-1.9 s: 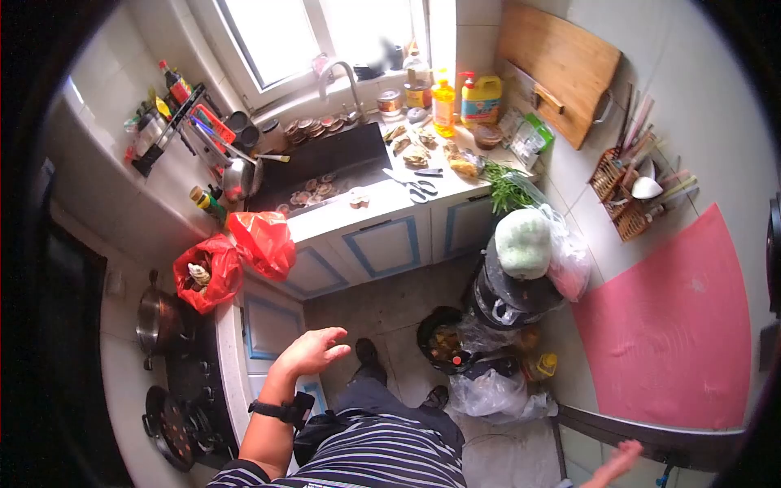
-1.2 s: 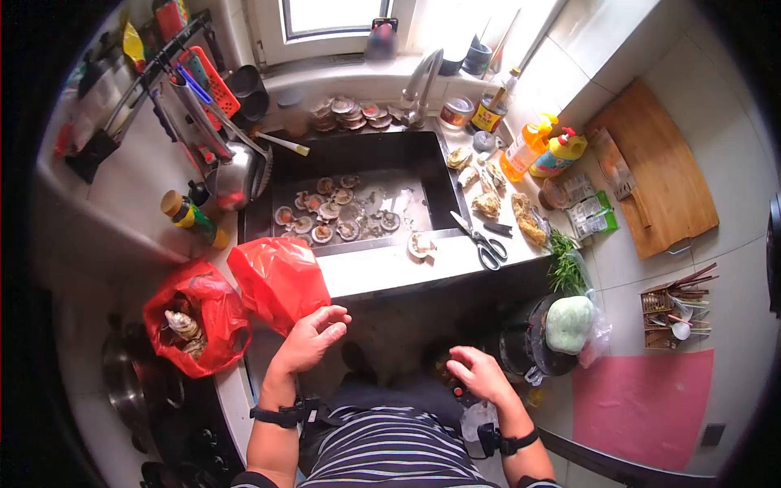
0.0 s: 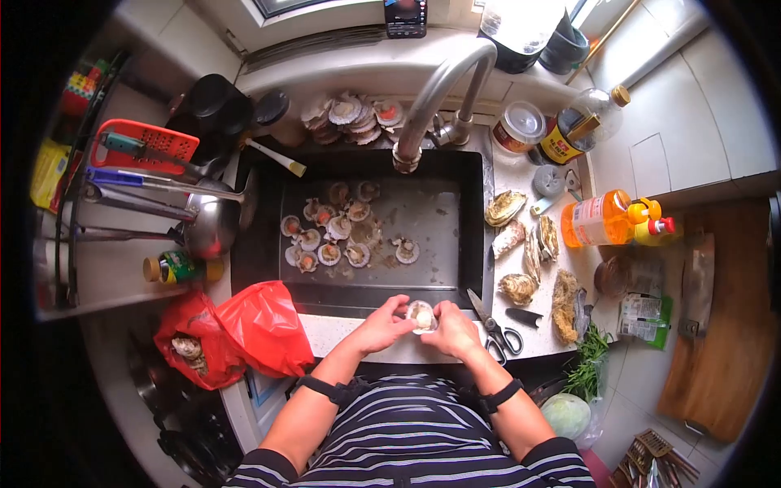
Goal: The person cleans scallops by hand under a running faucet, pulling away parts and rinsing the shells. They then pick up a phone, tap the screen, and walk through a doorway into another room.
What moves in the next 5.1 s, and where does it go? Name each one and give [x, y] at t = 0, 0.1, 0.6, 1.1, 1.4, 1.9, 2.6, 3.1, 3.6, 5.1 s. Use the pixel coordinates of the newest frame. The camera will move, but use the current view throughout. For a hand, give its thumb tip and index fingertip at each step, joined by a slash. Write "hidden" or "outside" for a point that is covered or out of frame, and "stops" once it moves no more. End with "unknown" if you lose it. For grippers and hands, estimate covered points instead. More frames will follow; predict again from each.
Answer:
scallop on the half shell: [421, 317] [425, 308] [395, 222] [398, 211] [408, 206] [411, 208] [411, 208] [411, 205] [414, 206] [411, 213]
steel gooseneck faucet: [442, 83] [442, 83] [439, 95] [457, 110] [456, 106] [455, 108] [446, 106] [445, 106] [444, 95] [444, 95]
left hand: [415, 323]/[407, 300] [424, 316]/[420, 289] [385, 229]/[394, 207] [392, 211]/[398, 198] [402, 200]/[408, 195] [407, 203]/[412, 197] [404, 204]/[409, 193] [405, 200]/[410, 189] [408, 191]/[415, 186] [402, 205]/[406, 203]
right hand: [424, 337]/[439, 314] [426, 329]/[444, 306] [435, 182]/[450, 166] [423, 138]/[439, 115] [423, 142]/[439, 115] [431, 131]/[438, 113] [428, 122]/[434, 129] [426, 123]/[435, 129] [413, 189]/[419, 184] [409, 195]/[414, 201]

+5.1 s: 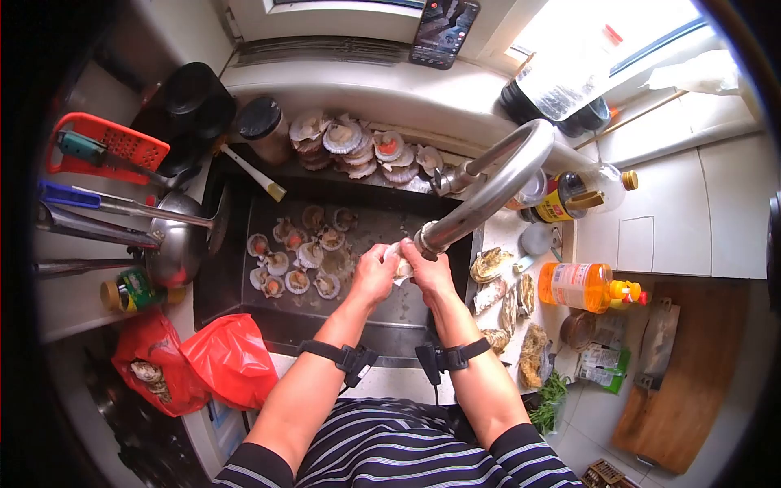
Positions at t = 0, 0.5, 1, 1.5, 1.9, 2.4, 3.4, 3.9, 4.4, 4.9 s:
scallop on the half shell: [399, 262] [402, 258] [403, 255] [401, 237] [399, 242] [401, 256] [385, 258] [380, 272] stops
left hand: [393, 256]/[396, 253] [398, 245]/[399, 242] [396, 243]/[396, 238] [396, 243]/[397, 229] [395, 249]/[399, 234] [393, 241]/[397, 244] [379, 254]/[390, 247] [375, 258]/[386, 254] [373, 261]/[384, 257] [364, 262]/[379, 256]
right hand: [402, 247]/[404, 252] [400, 238]/[406, 238] [402, 234]/[401, 238] [399, 235]/[400, 231] [398, 244]/[399, 234] [405, 232]/[405, 237] [397, 272]/[397, 258] [389, 279]/[392, 276] [391, 284]/[393, 276] [408, 284]/[409, 270]

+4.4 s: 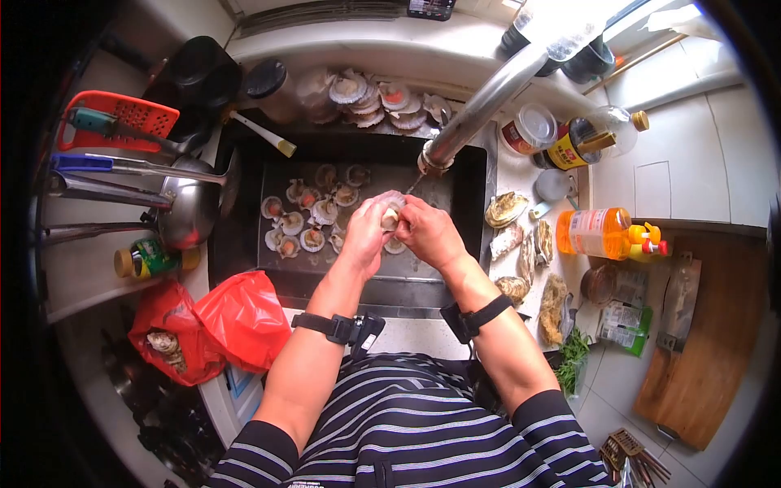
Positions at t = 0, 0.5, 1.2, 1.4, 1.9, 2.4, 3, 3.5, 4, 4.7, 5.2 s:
scallop on the half shell: [390, 213] [385, 211] [387, 229] [390, 228] [393, 228] [404, 204] [416, 193] [429, 194] [423, 199] [422, 209] [419, 206]
left hand: [383, 199]/[394, 196] [373, 200]/[388, 194] [375, 205]/[395, 212] [376, 206]/[396, 211] [376, 209]/[398, 210] [391, 186]/[411, 186] [399, 177]/[419, 176] [399, 184]/[401, 178] [404, 207]/[407, 205] [370, 203]/[371, 200] [388, 198]/[392, 202]
right hand: [402, 223]/[404, 215] [418, 220]/[419, 207] [401, 230]/[403, 222] [409, 221]/[411, 215] [415, 216]/[422, 211] [423, 183]/[421, 197] [436, 178]/[424, 184] [443, 177]/[436, 178] [431, 183]/[433, 181] [427, 194]/[426, 191] [431, 191]/[425, 190]

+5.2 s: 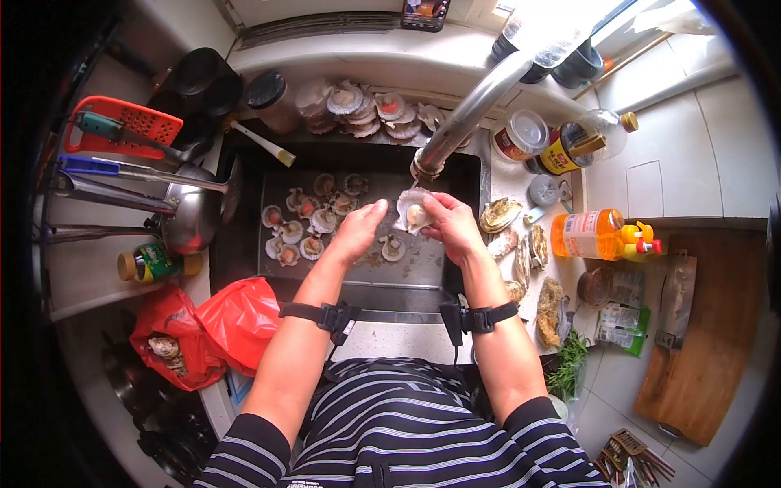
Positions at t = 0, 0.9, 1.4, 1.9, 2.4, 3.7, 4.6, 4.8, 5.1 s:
scallop on the half shell: [414, 212] [406, 194] [409, 194] [398, 195] [400, 218] [390, 118] [397, 106] stops
left hand: [384, 205]/[389, 209] [411, 199]/[406, 185] [404, 190]/[407, 179] [393, 185]/[397, 173] [393, 217]/[395, 208] [382, 120]/[375, 111] [382, 103]/[377, 85] [374, 94]/[368, 98] [339, 234]/[341, 213]
right hand: [425, 198]/[419, 197] [419, 188]/[419, 183] [420, 185]/[415, 184] [409, 196]/[414, 179] [403, 225]/[417, 206] [437, 277]/[442, 266] [438, 277]/[441, 265] [456, 265]/[454, 257] [427, 263]/[425, 253]

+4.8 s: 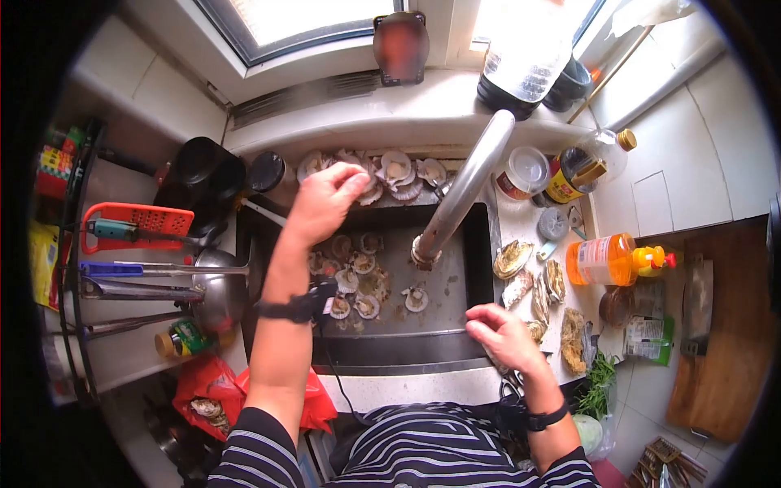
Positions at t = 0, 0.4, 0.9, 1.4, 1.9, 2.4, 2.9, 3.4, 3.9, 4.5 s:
left hand: [365, 179]/[361, 180] [359, 306]/[358, 285] [350, 303]/[347, 290] [332, 284]/[331, 268] [366, 103]/[347, 108] [386, 88]/[364, 79] [392, 83]/[373, 75] [389, 80]/[371, 76] [389, 83]/[372, 80] [376, 80]/[364, 71]
right hand: [469, 326]/[467, 317] [443, 327]/[440, 316] [456, 340]/[456, 328] [474, 381]/[476, 363] [486, 384]/[488, 369] [490, 376]/[492, 364] [495, 370]/[496, 360] [495, 369]/[497, 359] unknown

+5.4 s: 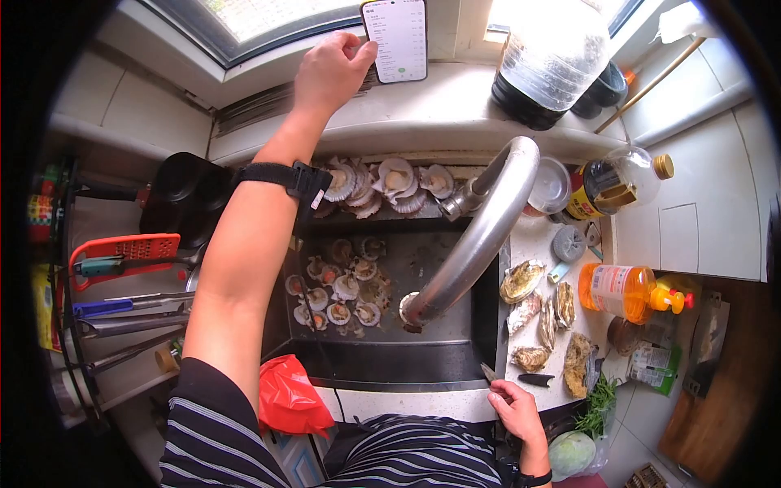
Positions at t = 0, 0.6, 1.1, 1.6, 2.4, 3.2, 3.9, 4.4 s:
left hand: [375, 47]/[356, 48] [377, 52]/[356, 41] [380, 54]/[356, 52] [379, 28]/[356, 41] [383, 26]/[357, 38] [389, 56]/[368, 68] [406, 87]/[387, 93] [411, 84]/[396, 87]

